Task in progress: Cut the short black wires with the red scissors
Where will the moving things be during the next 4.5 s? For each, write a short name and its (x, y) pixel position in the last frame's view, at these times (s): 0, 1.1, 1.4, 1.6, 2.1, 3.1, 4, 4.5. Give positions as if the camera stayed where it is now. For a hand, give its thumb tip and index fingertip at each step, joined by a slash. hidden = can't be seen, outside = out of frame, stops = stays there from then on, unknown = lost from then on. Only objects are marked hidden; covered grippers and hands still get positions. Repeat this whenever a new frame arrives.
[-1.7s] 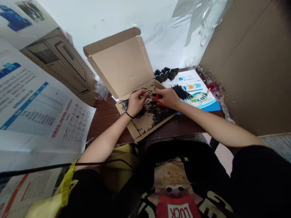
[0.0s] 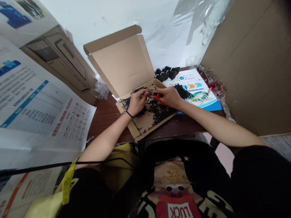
red scissors: (157, 98) (157, 96) (158, 97) (157, 96) (160, 94) (176, 87) (160, 96) (159, 97)
short black wire: (150, 93) (149, 91) (149, 92) (149, 92) (152, 90) (173, 80) hidden hidden
left hand: (150, 91)/(151, 95) (148, 90)/(151, 95) (149, 91)/(151, 96) (149, 91)/(151, 95) (151, 92)/(151, 92) (150, 102)/(148, 103) (151, 91)/(150, 95) (150, 90)/(150, 95)
right hand: (153, 97)/(154, 96) (152, 96)/(153, 95) (153, 96)/(154, 95) (154, 96)/(155, 96) (152, 97)/(150, 91) (176, 86)/(175, 84) (152, 97)/(154, 95) (153, 98)/(153, 95)

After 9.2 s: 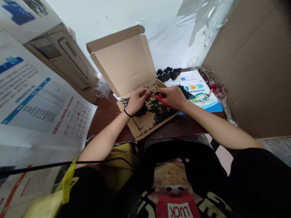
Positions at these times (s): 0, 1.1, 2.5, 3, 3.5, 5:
right hand: (155, 96)/(158, 97) (156, 96)/(157, 94) (158, 95)/(157, 95) (159, 94)/(158, 92) (157, 96)/(156, 92) (155, 95)/(155, 91)

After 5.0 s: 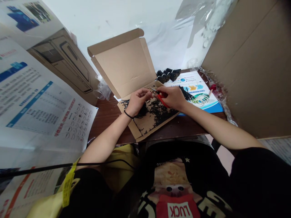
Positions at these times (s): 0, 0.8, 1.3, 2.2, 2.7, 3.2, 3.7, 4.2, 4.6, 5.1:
red scissors: (161, 97) (162, 95) (163, 96) (177, 89) (169, 93) (169, 94) (169, 94) (170, 95) (171, 95) (170, 91)
short black wire: (153, 91) (152, 92) (154, 92) (173, 83) hidden hidden hidden hidden hidden hidden
short black wire: hidden hidden hidden hidden hidden (140, 94) (138, 89) (136, 88) (136, 89) (144, 93)
left hand: (152, 92)/(151, 94) (151, 90)/(152, 93) (154, 94)/(155, 94) (148, 96)/(148, 98) (143, 107)/(142, 107) (143, 99)/(141, 100) (139, 84)/(138, 89) (136, 87)/(136, 90) (136, 87)/(137, 91) (145, 88)/(144, 92)
right hand: (155, 96)/(156, 92) (156, 95)/(157, 95) (155, 101)/(151, 94) (177, 87)/(175, 84) (169, 92)/(169, 90) (169, 92)/(169, 89) (168, 93)/(169, 90) (167, 94)/(169, 90) (167, 94)/(169, 91) (166, 90)/(167, 87)

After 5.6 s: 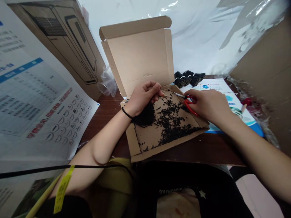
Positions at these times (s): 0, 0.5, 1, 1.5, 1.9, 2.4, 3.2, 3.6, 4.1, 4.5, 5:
red scissors: (188, 102) (191, 101) (197, 94) (191, 96) (180, 97) (177, 104) (178, 106) (177, 106) (179, 105) (177, 106) (179, 102)
short black wire: (161, 92) (161, 94) (160, 93) (162, 92) (162, 90) (169, 93) (170, 96) (170, 97) (171, 95) (170, 97) (169, 93)
left hand: (162, 84)/(161, 90) (160, 86)/(160, 92) (161, 85)/(160, 92) (161, 85)/(160, 91) (164, 84)/(161, 91) (170, 93)/(168, 95) (170, 95)/(169, 97) (171, 96)/(169, 99) (172, 94)/(169, 98) (171, 95)/(169, 99) (171, 94)/(168, 95)
right hand: (185, 100)/(185, 98) (188, 99)/(188, 97) (191, 91)/(192, 88) (188, 101)/(180, 87) (177, 101)/(172, 90) (172, 105)/(172, 95) (171, 106)/(171, 101) (172, 104)/(174, 102) (170, 105)/(172, 100) (170, 106)/(171, 101) (172, 102)/(173, 98)

